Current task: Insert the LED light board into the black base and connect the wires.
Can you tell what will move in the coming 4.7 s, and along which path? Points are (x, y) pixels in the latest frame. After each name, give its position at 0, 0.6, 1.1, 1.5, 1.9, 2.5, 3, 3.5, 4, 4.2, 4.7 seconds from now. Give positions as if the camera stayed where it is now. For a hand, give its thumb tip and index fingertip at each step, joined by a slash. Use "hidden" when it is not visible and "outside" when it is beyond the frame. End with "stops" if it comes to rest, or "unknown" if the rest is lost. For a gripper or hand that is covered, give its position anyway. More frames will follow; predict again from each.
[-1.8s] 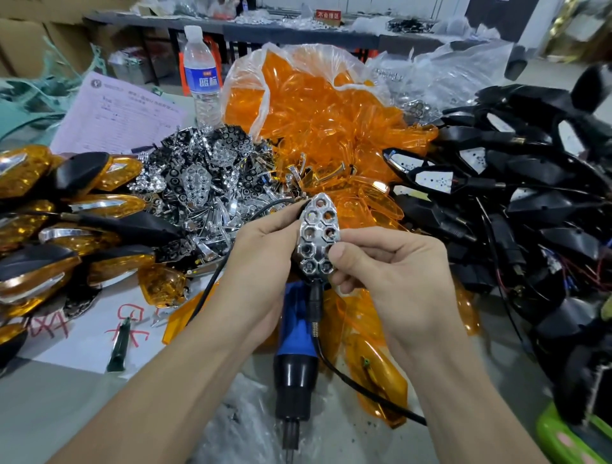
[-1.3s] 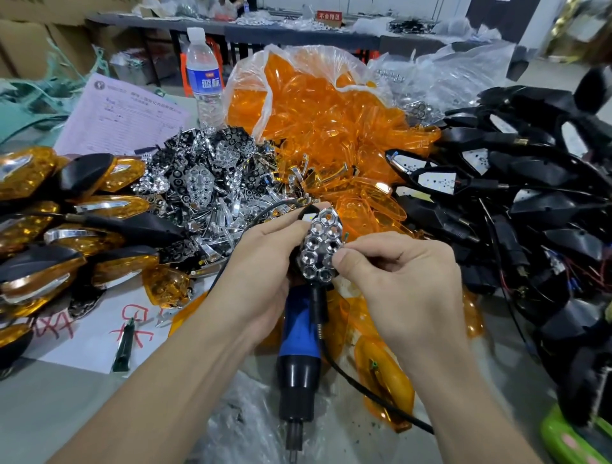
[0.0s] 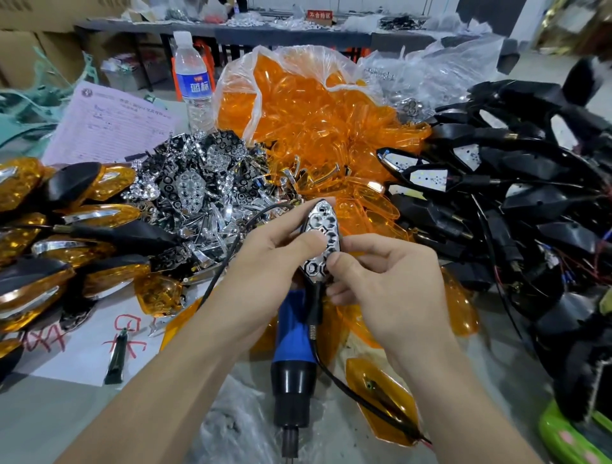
black lamp base with cable: (315, 256) (277, 226) (272, 219) (291, 223) (298, 222) (297, 226) (297, 227) (321, 243) (335, 259) (325, 269) (320, 281)
chrome LED reflector plate: (319, 240) (274, 213) (268, 206) (289, 210) (295, 210) (295, 215) (295, 216) (321, 229) (332, 245) (323, 257) (319, 270)
left hand: (321, 235)/(337, 201) (267, 211)/(281, 204) (260, 201)/(273, 193) (285, 206)/(295, 179) (306, 231)/(283, 145) (301, 227)/(297, 163) (299, 227)/(302, 173) (330, 249)/(321, 172) (335, 244)/(351, 213) (313, 222)/(338, 217) (311, 230)/(335, 211)
right hand: (331, 255)/(330, 244) (307, 287)/(307, 265) (308, 274)/(307, 258) (322, 277)/(309, 284) (324, 271)/(315, 290) (318, 279)/(313, 306) (319, 280)/(314, 302) (345, 221)/(341, 195) (337, 234)/(339, 214) (323, 241)/(331, 219) (318, 242)/(302, 232)

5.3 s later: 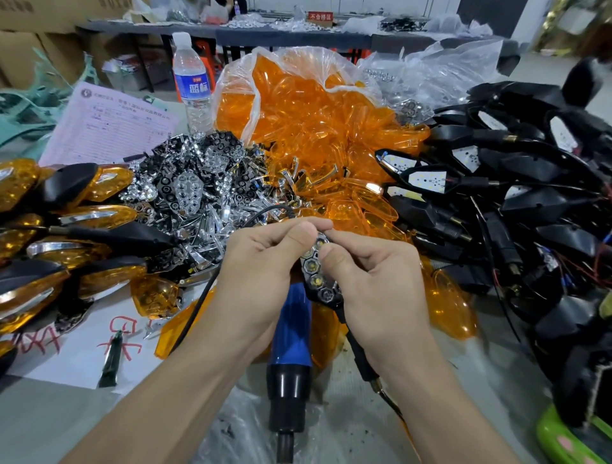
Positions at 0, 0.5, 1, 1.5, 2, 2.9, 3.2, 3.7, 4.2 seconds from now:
black lamp base with cable: (321, 279) (324, 270) (341, 264) (316, 240) (300, 237) (327, 274) (324, 266) (328, 276) (323, 256)
chrome LED reflector plate: (320, 269) (323, 261) (336, 248) (313, 228) (299, 224) (331, 259) (326, 253) (329, 261) (321, 240)
amber lens with chrome strip: (375, 409) (375, 409) (375, 409) (375, 409) outside (401, 261) (363, 257) (377, 265) (347, 240)
left hand: (311, 228)/(328, 227) (308, 238)/(314, 224) (335, 243)/(341, 220) (313, 231)/(331, 216) (300, 228)/(306, 219) (333, 263)/(351, 247) (326, 256)/(348, 237) (341, 262)/(356, 233) (333, 246)/(325, 203)
right hand: (319, 242)/(310, 224) (323, 249)/(319, 227) (335, 228)/(330, 216) (351, 227)/(342, 215) (397, 391)/(425, 392) (418, 218)/(414, 212) (365, 243)/(367, 223) (353, 277)/(356, 233) (329, 251)/(340, 232)

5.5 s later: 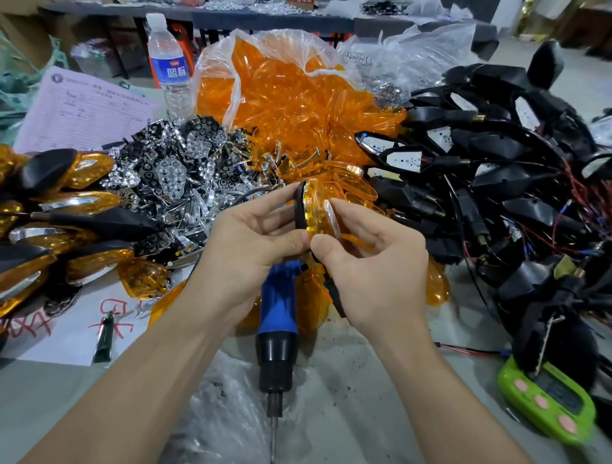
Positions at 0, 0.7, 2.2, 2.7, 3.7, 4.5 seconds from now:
black lamp base with cable: (302, 215) (306, 225) (337, 231) (333, 217) (311, 239) (319, 234)
amber lens with chrome strip: (319, 212) (325, 224) (330, 242) (323, 230) (322, 225) (327, 217)
left hand: (309, 243)/(305, 190) (315, 253)/(311, 197) (318, 230)/(329, 209) (302, 213)/(309, 199) (330, 257)/(335, 208) (320, 247)/(326, 204)
right hand: (314, 240)/(323, 198) (316, 245)/(321, 209) (321, 262)/(332, 216) (329, 246)/(328, 205) (327, 237)/(320, 219) (312, 257)/(327, 196)

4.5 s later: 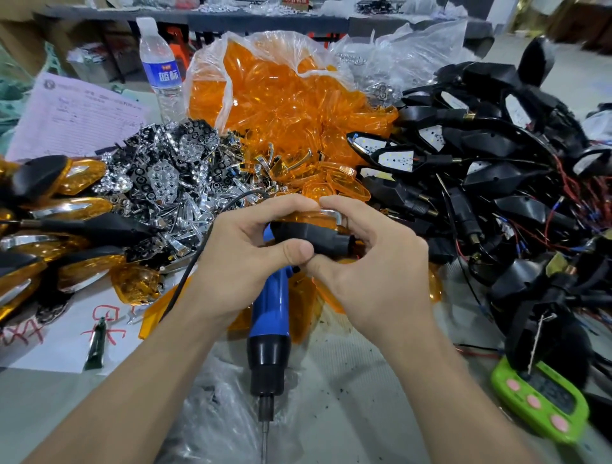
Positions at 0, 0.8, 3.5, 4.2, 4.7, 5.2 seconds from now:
black lamp base with cable: (308, 236) (300, 243) (309, 235) (331, 229) (302, 237) (310, 216)
amber lens with chrome strip: (314, 219) (295, 226) (301, 249) (331, 242) (295, 245) (296, 230)
left hand: (309, 249)/(315, 206) (309, 260)/(283, 155) (282, 217)/(302, 212) (311, 228)/(299, 211) (313, 237)/(340, 216) (286, 187)/(308, 188)
right hand: (302, 259)/(315, 197) (316, 234)/(307, 214) (285, 270)/(287, 208) (293, 243)/(292, 217) (287, 267)/(277, 239) (286, 244)/(302, 165)

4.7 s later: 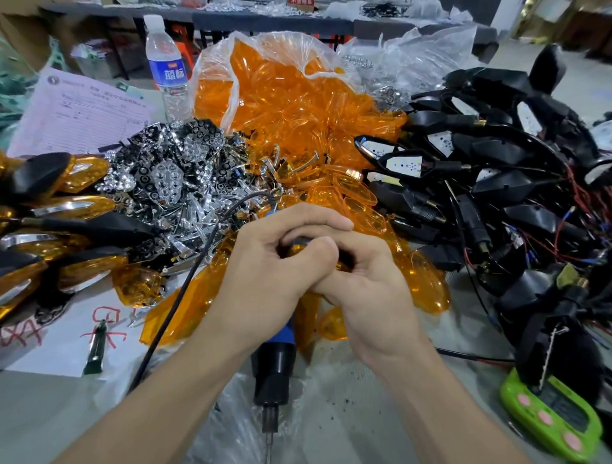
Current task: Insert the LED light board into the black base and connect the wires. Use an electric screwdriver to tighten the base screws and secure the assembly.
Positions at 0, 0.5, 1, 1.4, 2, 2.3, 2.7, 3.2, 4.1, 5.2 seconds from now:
black lamp base with cable: (311, 243) (320, 222) (173, 250) (103, 348) (123, 344) (135, 336) (150, 336) (157, 337) (167, 317) (233, 308)
amber lens with chrome strip: (304, 252) (305, 236) hidden hidden hidden hidden hidden hidden hidden hidden
clear plastic bag of screws: (225, 421) (225, 421) (225, 421) (192, 430) (191, 423) (193, 422) (197, 424) (204, 447) (200, 461) (222, 459)
left hand: (323, 244)/(351, 223) (296, 192)/(319, 193) (159, 203)/(199, 209) (100, 298)/(150, 304) (125, 303)/(165, 305) (138, 294)/(179, 298) (150, 293)/(185, 300) (158, 293)/(191, 299) (163, 272)/(202, 279) (224, 272)/(257, 285)
right hand: (295, 274)/(285, 245) (294, 250)/(314, 170) (253, 309)/(231, 285) (186, 372)/(182, 373) (236, 365)/(196, 351) (191, 311)/(204, 314) (226, 353)/(225, 384) (205, 360)/(199, 386) (196, 356)/(219, 377) (234, 277)/(243, 274)

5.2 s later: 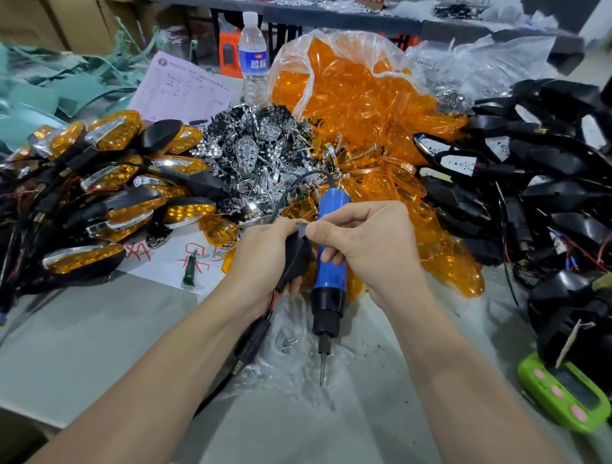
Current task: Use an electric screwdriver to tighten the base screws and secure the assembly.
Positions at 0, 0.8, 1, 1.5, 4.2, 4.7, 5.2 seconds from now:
black lamp base with cable: (295, 256) (292, 257) (290, 256) (293, 256) (278, 242) stops
blue electric screwdriver: (331, 271) (331, 271) (331, 271) (331, 271) (435, 188) (437, 196) (438, 204)
left hand: (292, 227)/(317, 242) (290, 223)/(309, 249) (290, 224)/(307, 247) (290, 221)/(313, 246) (270, 216)/(294, 222) (274, 219)/(287, 235) (278, 219)/(284, 238)
right hand: (304, 229)/(313, 226) (289, 219)/(300, 226) (290, 222)/(297, 229) (290, 216)/(294, 226) (391, 174)/(404, 163) unknown

